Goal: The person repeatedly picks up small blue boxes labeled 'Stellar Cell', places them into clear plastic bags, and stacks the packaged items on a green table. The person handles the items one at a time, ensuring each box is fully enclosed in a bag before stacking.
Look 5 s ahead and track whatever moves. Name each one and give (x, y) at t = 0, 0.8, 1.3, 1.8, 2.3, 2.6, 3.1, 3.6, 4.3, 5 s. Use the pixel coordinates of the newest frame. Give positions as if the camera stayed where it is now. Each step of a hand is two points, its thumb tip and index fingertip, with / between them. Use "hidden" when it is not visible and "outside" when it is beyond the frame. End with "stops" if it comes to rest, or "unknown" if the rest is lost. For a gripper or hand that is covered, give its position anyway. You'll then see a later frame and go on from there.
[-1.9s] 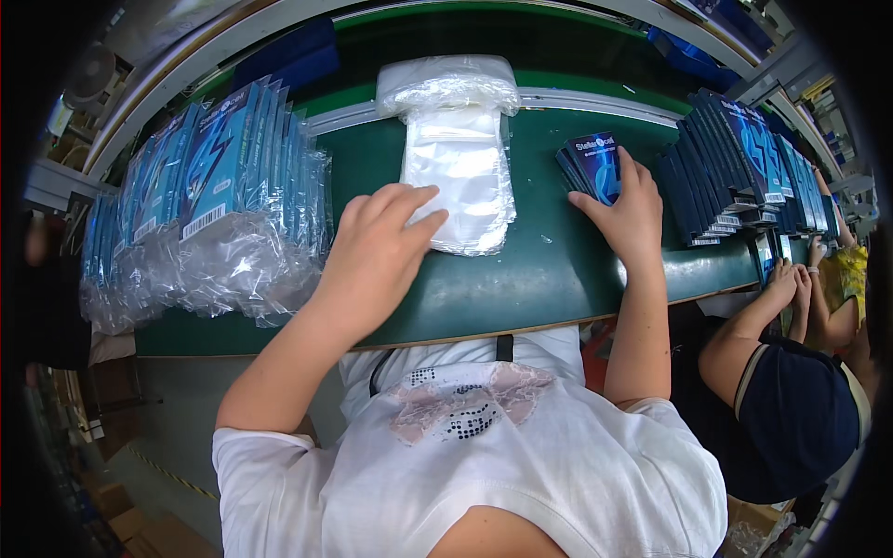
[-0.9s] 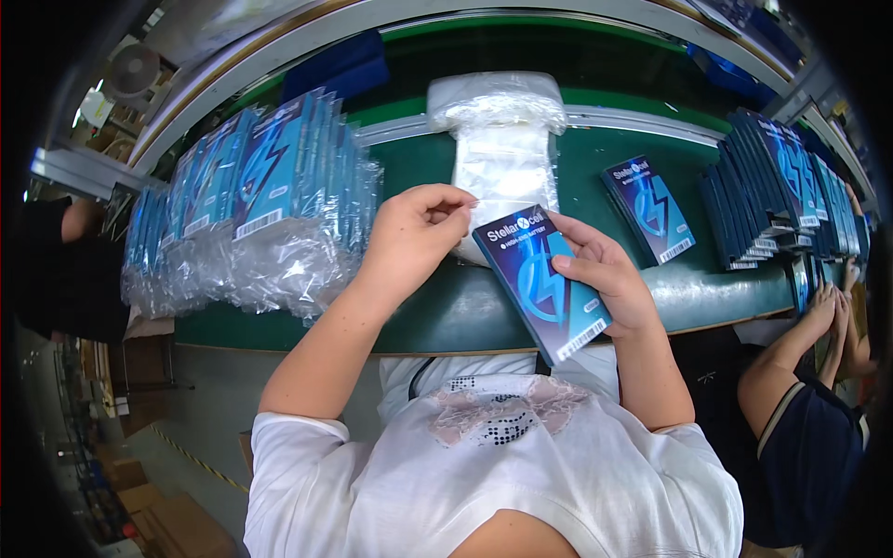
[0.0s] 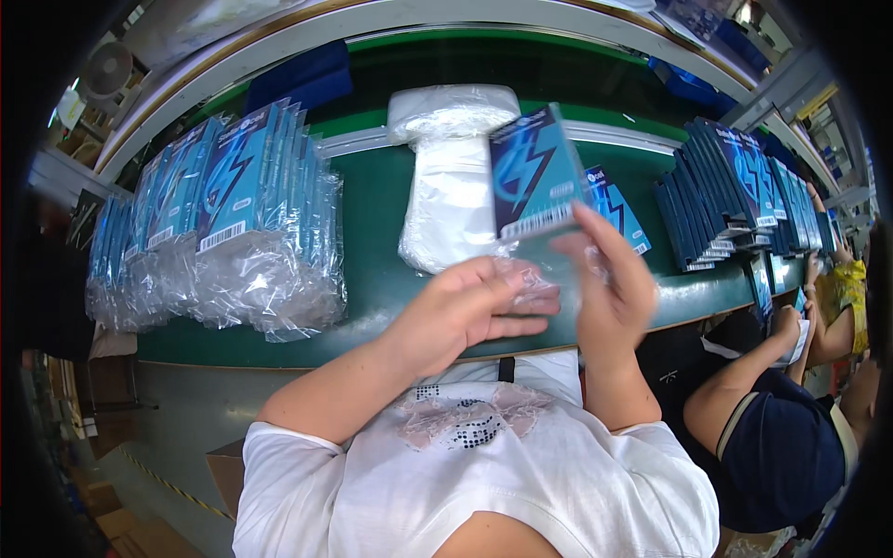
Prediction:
blue Stellar Cell box: (536, 174) (250, 136) (234, 169) (234, 169) (256, 165) (263, 163) (281, 158) (228, 175) (190, 189) (190, 189)
stack of bagged blue boxes: (223, 216) (223, 216) (223, 216) (223, 216) (205, 230) (202, 233) (223, 229) (192, 247) hidden hidden
clear plastic bag: (537, 202) (253, 156) (236, 197) (236, 197) (260, 194) (269, 192) (277, 192) (222, 206) (173, 227) (173, 227)
left hand: (511, 272)/(540, 272) (248, 202)/(220, 147) (138, 182)/(119, 175) (115, 234)/(152, 211) (144, 184)/(165, 157) (128, 187)/(157, 161) (137, 215)/(163, 204) (132, 227)/(155, 218) unknown
right hand: (565, 255)/(578, 205) (462, 333)/(449, 289) (417, 282)/(406, 226) (348, 151)/(367, 164) (254, 138)/(298, 119) (285, 113)/(315, 112) (300, 149)/(295, 180) (244, 162)/(249, 192) (263, 160)/(291, 181) (324, 175)/(333, 197)

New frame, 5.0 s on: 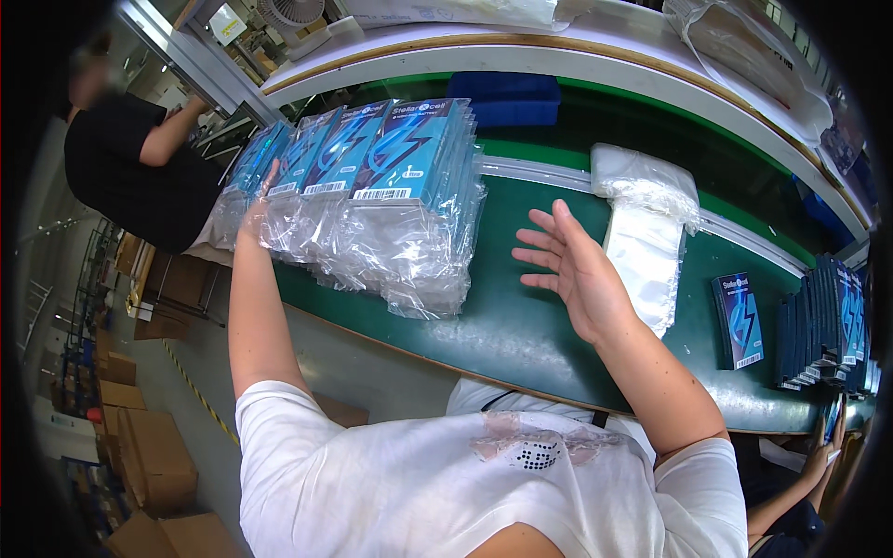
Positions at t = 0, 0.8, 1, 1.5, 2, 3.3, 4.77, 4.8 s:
blue Stellar Cell box: (739, 319) (739, 319) (739, 319) (739, 319) (739, 319) (753, 332) (632, 321) (629, 320)
right hand: (565, 206)/(535, 221) (549, 253)/(530, 249) (553, 245)/(535, 239) (378, 171)/(401, 110) (386, 85)/(426, 29) (761, 332)/(756, 305) (650, 326)/(652, 333) (636, 329)/(640, 338)

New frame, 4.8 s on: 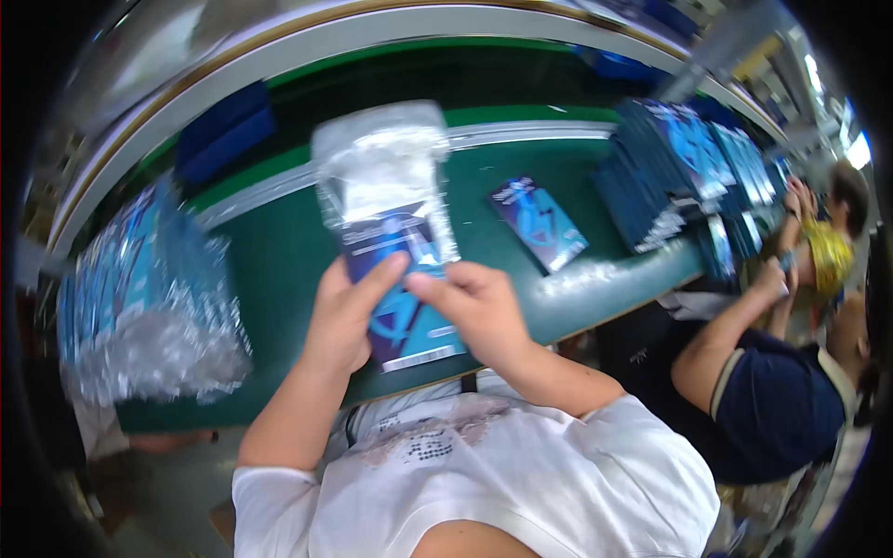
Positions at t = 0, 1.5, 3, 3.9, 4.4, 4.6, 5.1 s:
blue Stellar Cell box: (405, 289) (260, 273) (260, 273) hidden hidden hidden hidden
blue Stellar Cell box: (540, 223) (513, 233) (396, 251) (263, 272) (259, 278) stops
blue Stellar Cell box: (691, 151) (691, 151) (691, 151) (691, 151) (691, 151) (691, 151) (669, 145)
clear plastic bag: (391, 216) (263, 288) (263, 288) hidden hidden hidden hidden
clear plastic bag: hidden (400, 236) (385, 231) (267, 290) stops
left hand: (396, 253)/(394, 238) (360, 286)/(374, 272) (351, 231)/(366, 219) (280, 309)/(257, 279) (532, 232)/(515, 188) (607, 173)/(568, 193) (635, 136)/(622, 181)
right hand: (414, 294)/(430, 298) (521, 218)/(516, 210) (415, 299)/(419, 245) (630, 249)/(659, 239) (676, 222)/(677, 224) (676, 221)/(673, 223) (709, 214)/(671, 203)

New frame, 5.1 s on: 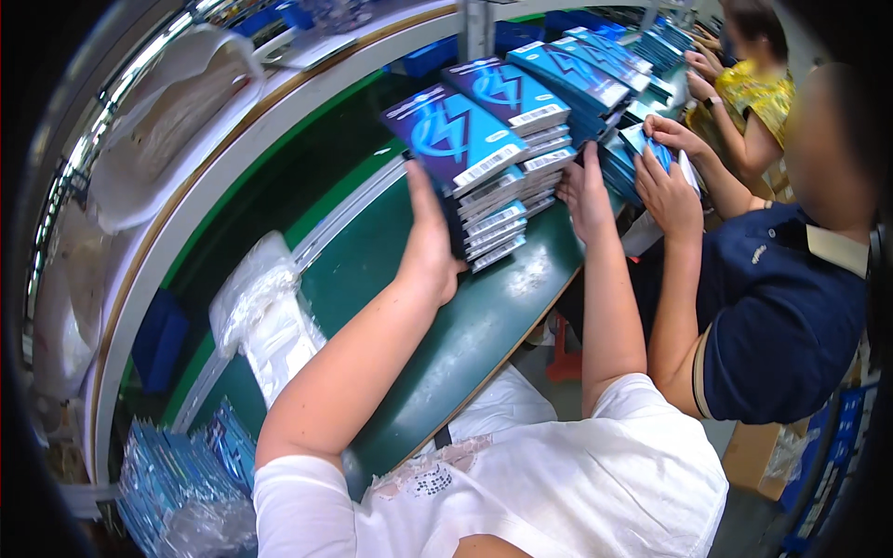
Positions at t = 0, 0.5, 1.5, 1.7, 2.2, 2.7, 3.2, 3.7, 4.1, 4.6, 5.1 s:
blue Stellar Cell box: (451, 135) (414, 174) (323, 222) (317, 223) (325, 206) (365, 202) (272, 267) (294, 398) (329, 452) (333, 412) (271, 418)
double stack of blue boxes: (488, 167) (461, 196) (386, 233) (383, 233) (391, 223) (415, 216) (392, 237) stops
clear plastic bag: (286, 349) (286, 349) (286, 349) (286, 349) (286, 349) (286, 349) (305, 371) (304, 362) (289, 356) (283, 358) (249, 349)
left hand: (410, 158)/(466, 185) (386, 211)/(441, 210) (277, 242)/(363, 207) (271, 237)/(364, 207) (273, 246)/(369, 203) (311, 272)/(377, 265) (311, 442)/(308, 427) (299, 403)/(292, 384) (293, 386)/(290, 378) (286, 394)/(281, 383) (259, 397)/(260, 370)
right hand: (589, 143)/(547, 158) (551, 158)/(512, 159) (385, 113)/(404, 134) (397, 109)/(406, 137) (451, 144)/(437, 163) (488, 134)/(471, 148) (290, 257)/(313, 159) (318, 347)/(309, 243) (323, 403)/(317, 388) (332, 365)/(325, 346) (325, 415)/(314, 352)

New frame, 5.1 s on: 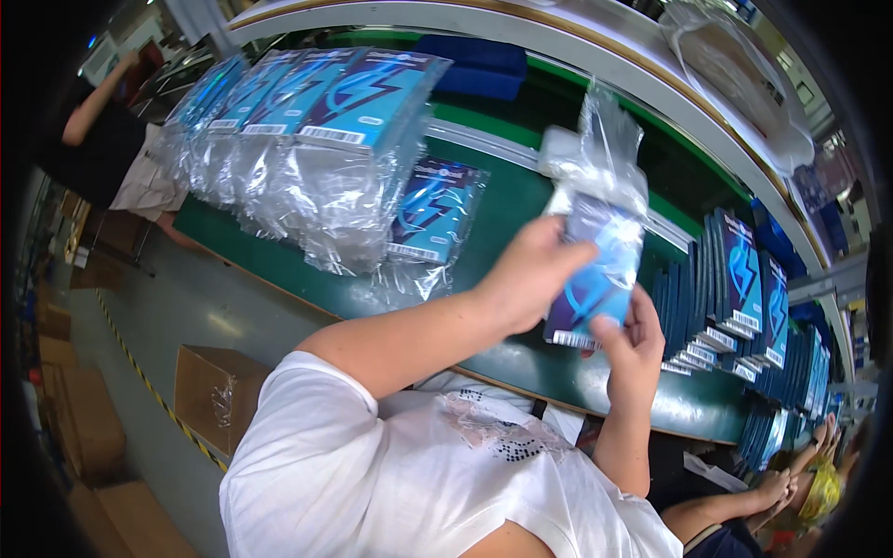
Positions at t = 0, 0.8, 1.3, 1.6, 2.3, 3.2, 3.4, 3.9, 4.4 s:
blue Stellar Cell box: (596, 272) (475, 194) (425, 209) (425, 200) (459, 204) stops
blue Stellar Cell box: (739, 272) (739, 272) (739, 272) (739, 272) (734, 262) (572, 353) (563, 361) (563, 346) (558, 340)
clear plastic bag: (601, 209) (471, 200) (422, 228) (420, 217) (470, 221) stops
left hand: (597, 247)/(606, 235) (471, 251)/(458, 183) (414, 284)/(412, 301) (408, 236)/(423, 267) (539, 306)/(554, 299) (514, 277)/(534, 276) (533, 276)/(565, 267) (537, 268)/(550, 252) (519, 262)/(538, 244)
right hand: (592, 317)/(620, 276) (503, 326)/(519, 242) (456, 158)/(472, 141) (446, 151)/(448, 164) (708, 250)/(746, 229) (601, 340)/(579, 312) (592, 352)/(573, 313) (589, 333)/(574, 297) (575, 328)/(561, 287)

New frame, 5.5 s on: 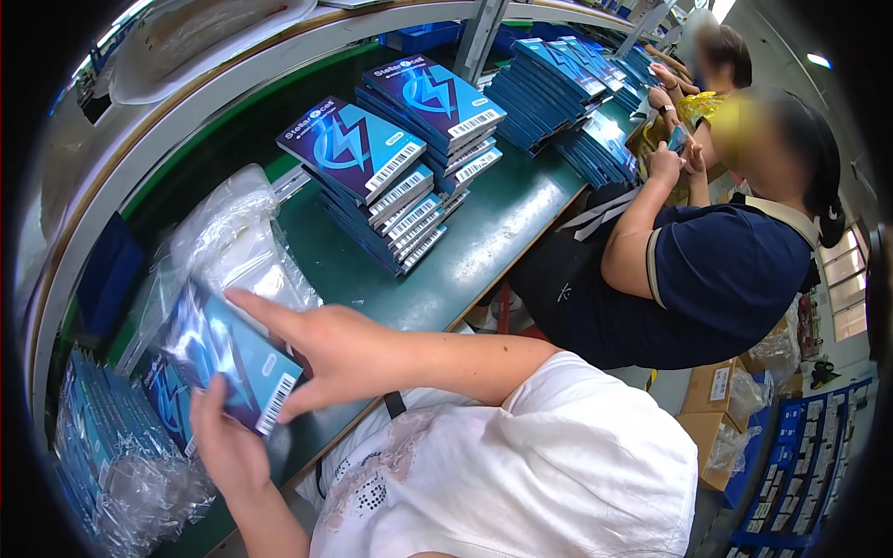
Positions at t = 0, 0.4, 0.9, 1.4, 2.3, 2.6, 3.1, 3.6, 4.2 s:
blue Stellar Cell box: (234, 359) (284, 338) (173, 390) (173, 406) stops
blue Stellar Cell box: (350, 145) (350, 145) (350, 145) (287, 171) (242, 299) (242, 299) (242, 299) (256, 303) (279, 400)
folded bundle of clear bags: (223, 216) (223, 216) (223, 216) (223, 216) (211, 227) (206, 210) (209, 227) stops
clear plastic bag: (209, 307) (279, 350) (184, 402) (183, 420) stops
left hand: (206, 381)/(212, 352) (206, 405)/(242, 366) (208, 402)/(166, 383) (283, 378)/(257, 321) (309, 357)/(279, 314) (311, 340)/(278, 300) (305, 334)/(276, 295) (268, 345)/(269, 324) (265, 334)/(265, 318)
right hand: (287, 397)/(246, 328) (270, 474)/(220, 465) (272, 322)/(229, 279) (285, 172)/(296, 113) (245, 204)/(217, 200) (236, 170)/(222, 168) (263, 204)/(253, 181) (349, 254)/(311, 227) (310, 341)/(291, 324)

